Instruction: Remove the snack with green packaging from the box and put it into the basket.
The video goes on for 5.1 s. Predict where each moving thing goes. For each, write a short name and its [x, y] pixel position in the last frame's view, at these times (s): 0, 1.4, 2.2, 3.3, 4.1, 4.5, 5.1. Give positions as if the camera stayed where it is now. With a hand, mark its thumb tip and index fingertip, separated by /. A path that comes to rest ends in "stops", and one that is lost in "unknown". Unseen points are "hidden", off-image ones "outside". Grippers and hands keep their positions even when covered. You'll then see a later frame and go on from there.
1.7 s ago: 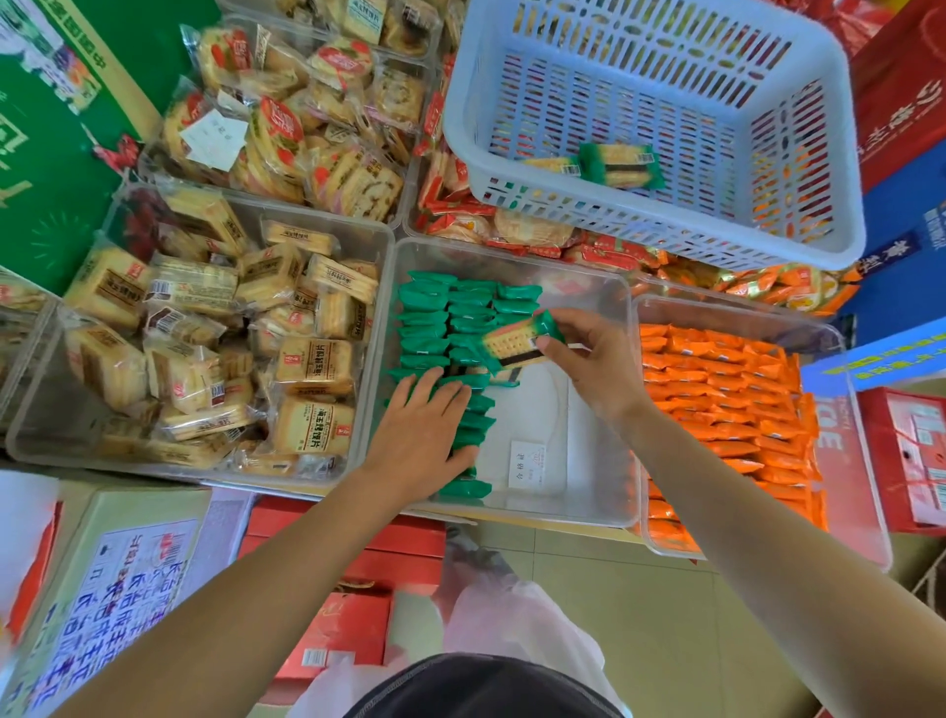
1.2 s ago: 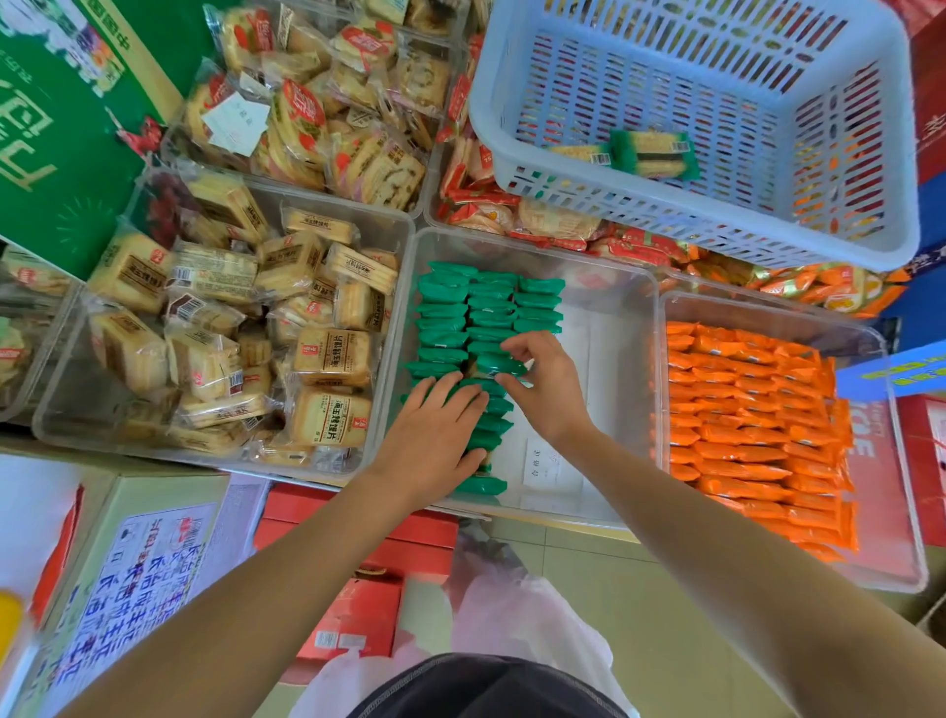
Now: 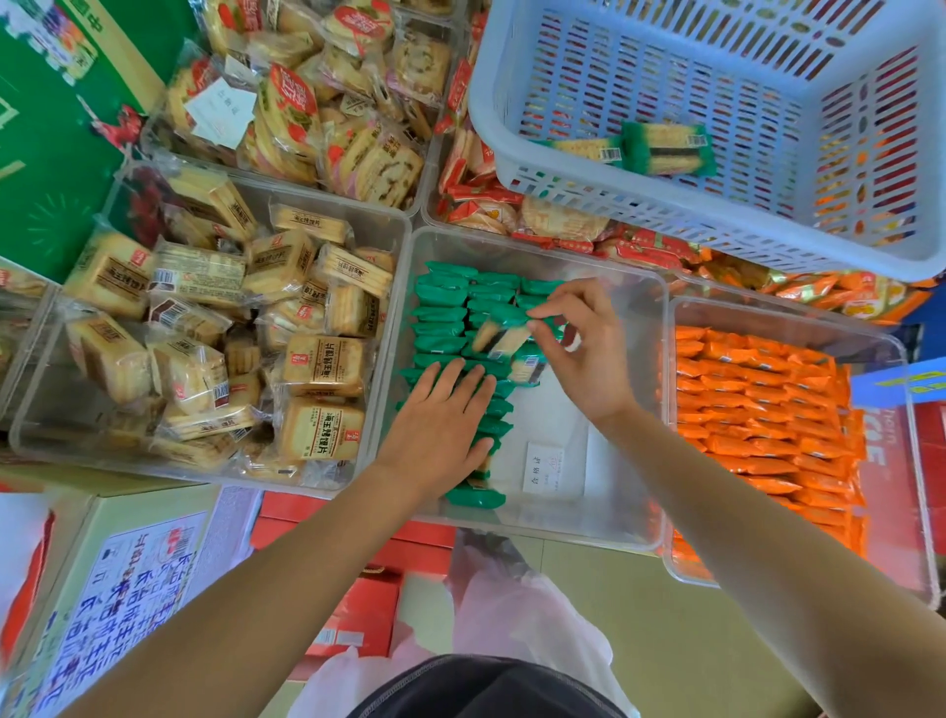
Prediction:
green-wrapped cracker packet: [506, 335] [527, 418] [528, 401] [543, 338] [502, 355] [485, 361] [493, 359]
left hand: [489, 437]/[481, 377] [503, 446]/[490, 384] [484, 404]/[464, 417] [500, 407]/[488, 358] [482, 435]/[469, 404] [483, 435]/[474, 399] [485, 432]/[479, 376]
right hand: [537, 318]/[537, 312] [587, 392]/[560, 397] [581, 409]/[588, 413] [573, 349]/[581, 311] [517, 367]/[506, 342] [507, 368]/[494, 362] [504, 350]/[504, 334]

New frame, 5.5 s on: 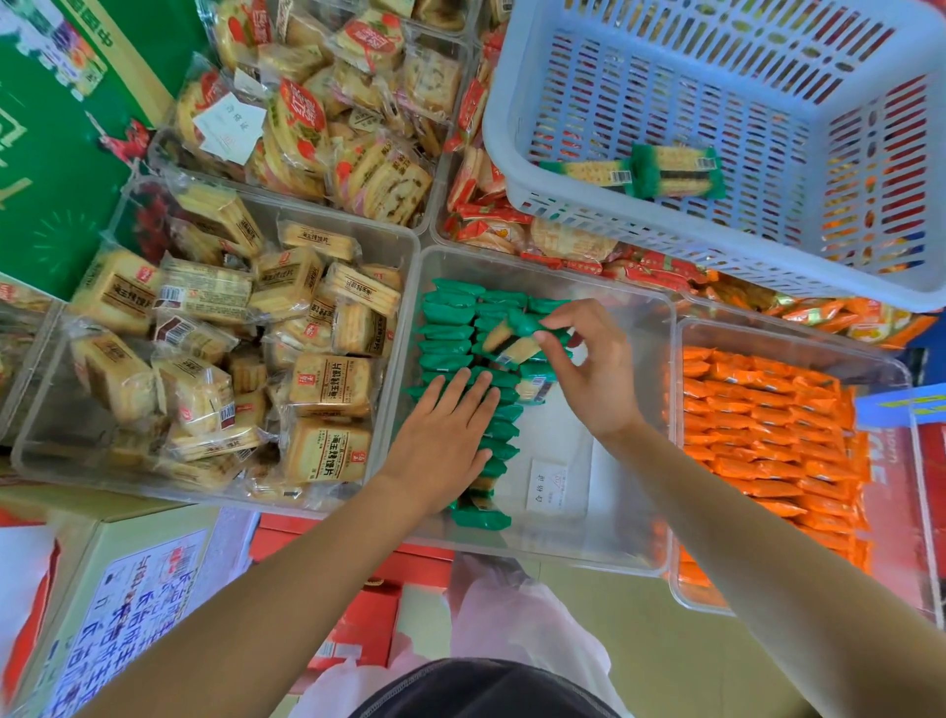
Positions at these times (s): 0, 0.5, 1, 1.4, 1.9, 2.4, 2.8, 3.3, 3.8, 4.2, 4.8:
green-wrapped cracker packet: [514, 338] [556, 352] [542, 393] [540, 423] [535, 415] [540, 420] [547, 428] [562, 337] [520, 342] [515, 347] [505, 361]
left hand: [495, 441]/[496, 376] [499, 372]/[495, 345] [483, 388]/[485, 389] [475, 393]/[479, 410] [512, 433]/[513, 409] [502, 433]/[478, 425] [505, 450]/[503, 416] [510, 420]/[498, 357] [493, 439]/[492, 382] [484, 444]/[484, 394] [493, 428]/[490, 365]
right hand: [543, 329]/[547, 328] [598, 353]/[604, 369] [592, 378]/[584, 366] [594, 393]/[571, 397] [608, 390]/[574, 380] [598, 391]/[583, 401] [574, 422]/[575, 403] [586, 342]/[592, 316] [537, 346]/[530, 318] [526, 354]/[515, 326] [530, 357]/[510, 351]

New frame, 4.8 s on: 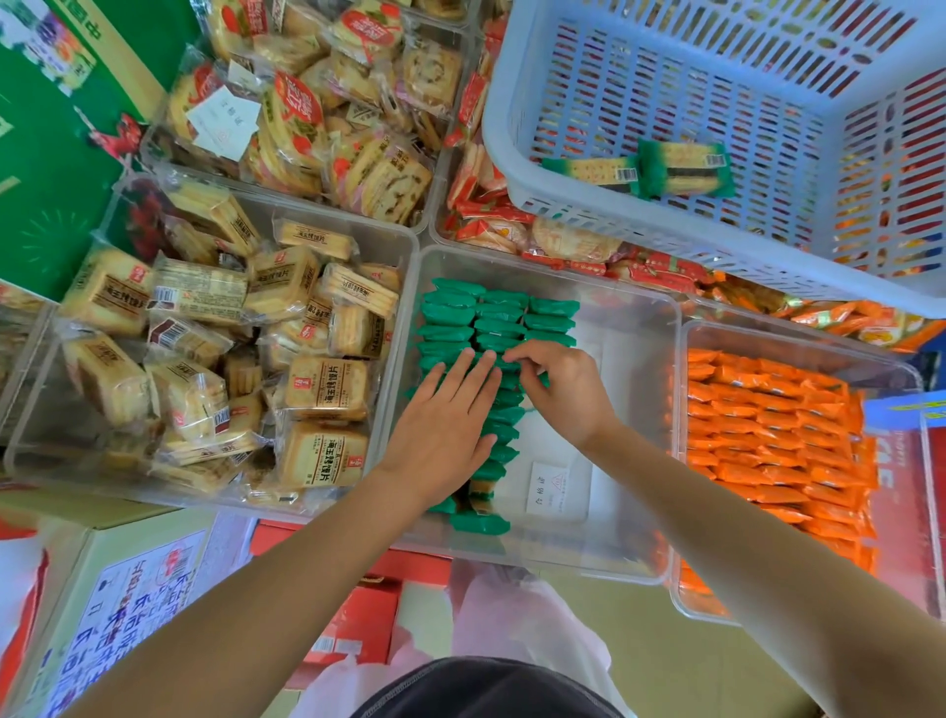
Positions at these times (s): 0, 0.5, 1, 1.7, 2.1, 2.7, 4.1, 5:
green-wrapped cracker packet: [498, 342] [501, 344] [547, 322] [538, 415] [538, 423] [530, 430] [510, 352] [539, 321]
left hand: [493, 432]/[489, 367] [492, 421]/[487, 357] [502, 382]/[483, 336] [478, 405]/[502, 401] [501, 452]/[493, 421] [490, 448]/[456, 452] [484, 440]/[479, 386] [487, 418]/[482, 357]
right hand: [530, 360]/[510, 354] [520, 340]/[519, 340] [604, 319]/[610, 322] [596, 376]/[587, 403] [606, 396]/[569, 402] [594, 416]/[581, 437] [511, 365]/[506, 335] [561, 323]/[565, 301]

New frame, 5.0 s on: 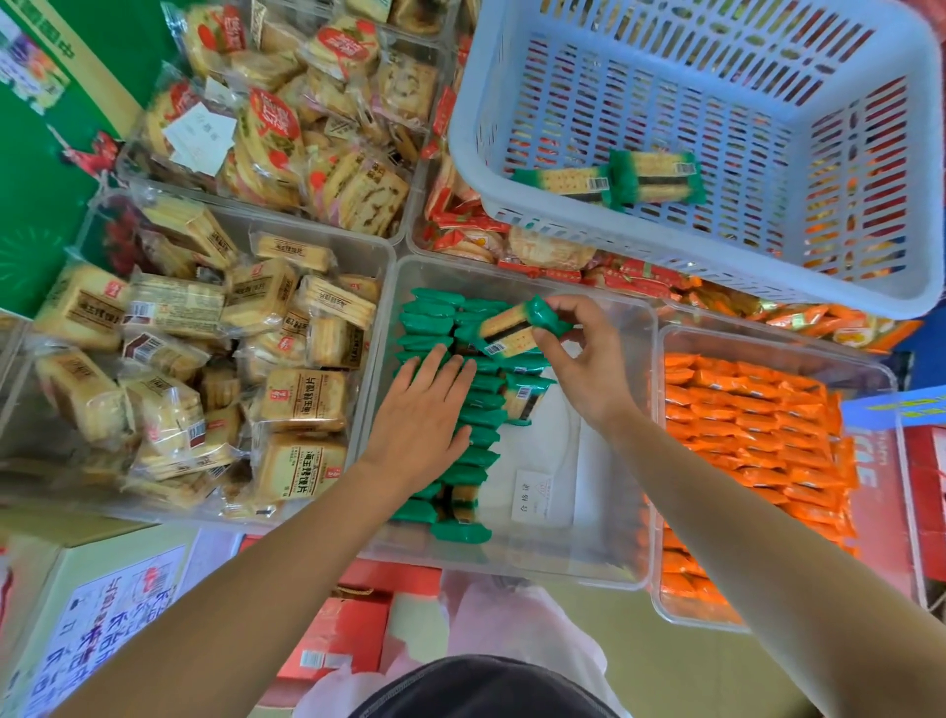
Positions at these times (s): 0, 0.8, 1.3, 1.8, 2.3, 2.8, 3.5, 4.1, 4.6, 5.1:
green-wrapped cracker packet: [517, 329] [475, 357] [477, 357] hidden hidden hidden hidden hidden hidden hidden
green-wrapped cracker packet: [477, 336] [477, 336] [477, 337] [539, 317] [524, 356] [512, 425] [510, 453] [507, 453] [513, 422] [553, 345]
left hand: [468, 426]/[462, 365] [453, 442]/[457, 382] [461, 431]/[465, 368] [475, 413]/[476, 348] [491, 372]/[481, 355] [478, 434]/[469, 400] [458, 434]/[481, 453] [478, 467]/[456, 465] [476, 466]/[470, 422] [499, 392]/[489, 337]
right hand: [538, 330]/[541, 309] [492, 362]/[485, 358] [500, 344]/[497, 333] [590, 322]/[586, 319] [581, 352]/[573, 360] [557, 384]/[543, 411] [562, 422]/[550, 435] [545, 424]/[527, 430] [550, 421]/[560, 397] [583, 355]/[587, 340]

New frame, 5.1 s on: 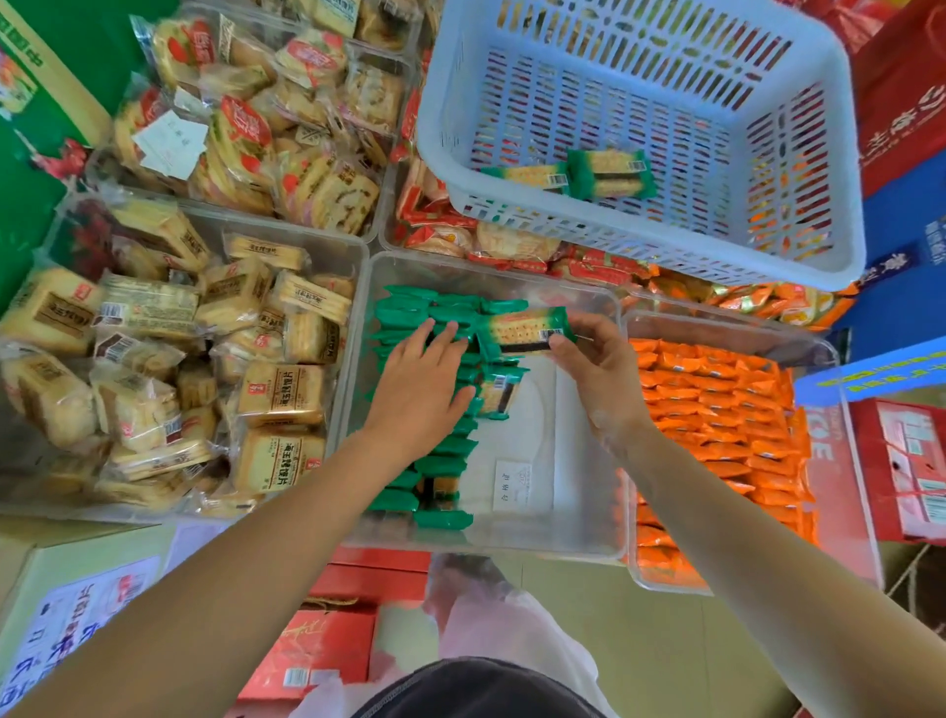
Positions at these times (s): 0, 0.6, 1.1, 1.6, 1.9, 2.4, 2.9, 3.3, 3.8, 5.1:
green-wrapped cracker packet: [523, 332] [468, 322] [449, 336] [455, 333] [455, 333] hidden hidden hidden hidden hidden
green-wrapped cracker packet: [455, 315] [455, 315] [455, 315] [455, 315] [452, 317] [514, 303] [497, 344] [480, 386] [473, 414] [494, 411]
left hand: [474, 379]/[462, 328] [463, 406]/[452, 351] [455, 410]/[447, 359] [459, 398]/[445, 344] [460, 396]/[445, 345] [471, 381]/[458, 321] [470, 359]/[458, 341] [442, 390]/[442, 387] [458, 461]/[438, 385] [446, 443]/[442, 434]
right hand: [551, 339]/[554, 325] [484, 328]/[479, 309] [473, 336]/[462, 327] [480, 320]/[470, 310] [472, 310]/[473, 314] [560, 312]/[561, 314] [548, 348]/[545, 352] [530, 367]/[514, 375] [521, 395]/[509, 403] [532, 374]/[515, 381]

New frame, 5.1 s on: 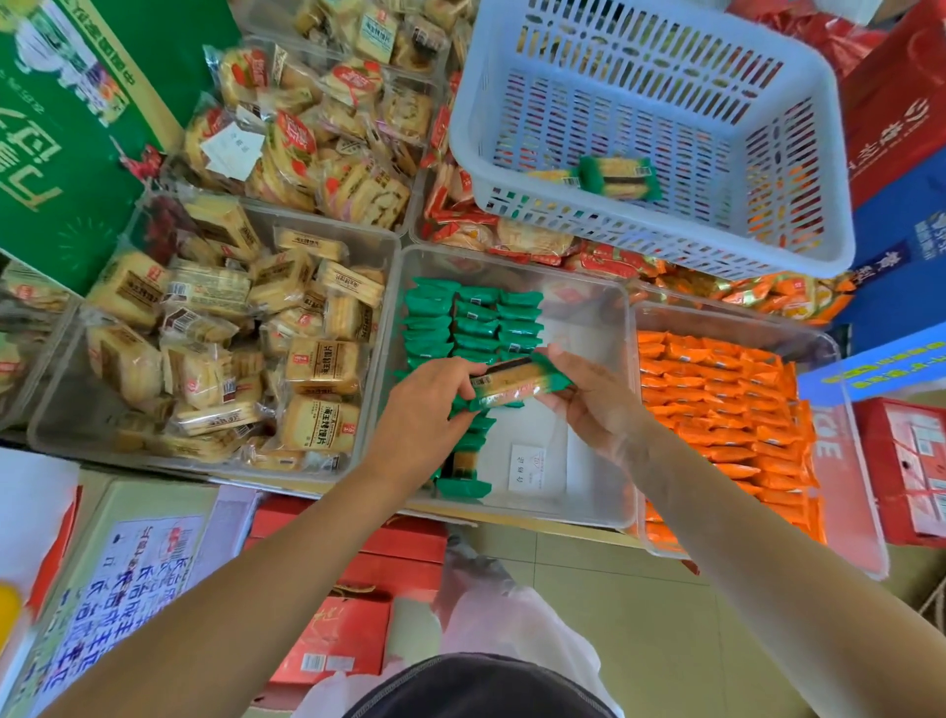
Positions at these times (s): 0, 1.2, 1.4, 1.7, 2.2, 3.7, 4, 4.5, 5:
green-wrapped cracker packet: [513, 380] [488, 297] [486, 301] [473, 307] stops
green-wrapped cracker packet: [479, 295] [479, 295] [479, 295] [479, 295] [474, 299] [508, 360] [513, 374] stops
left hand: [469, 410]/[467, 396] [478, 365]/[472, 318] [477, 366]/[472, 319] [479, 363]/[471, 315] [480, 351]/[466, 306] [475, 392]/[476, 338] [474, 403]/[474, 356] [473, 386]/[466, 376] [481, 400]/[472, 386]
right hand: [548, 348]/[532, 356] [493, 302]/[491, 278] [484, 306]/[478, 289] [497, 310]/[482, 300] [486, 298]/[488, 298] [552, 346]/[542, 357] [565, 343]/[541, 333] [553, 382]/[563, 388] [565, 346]/[536, 366]

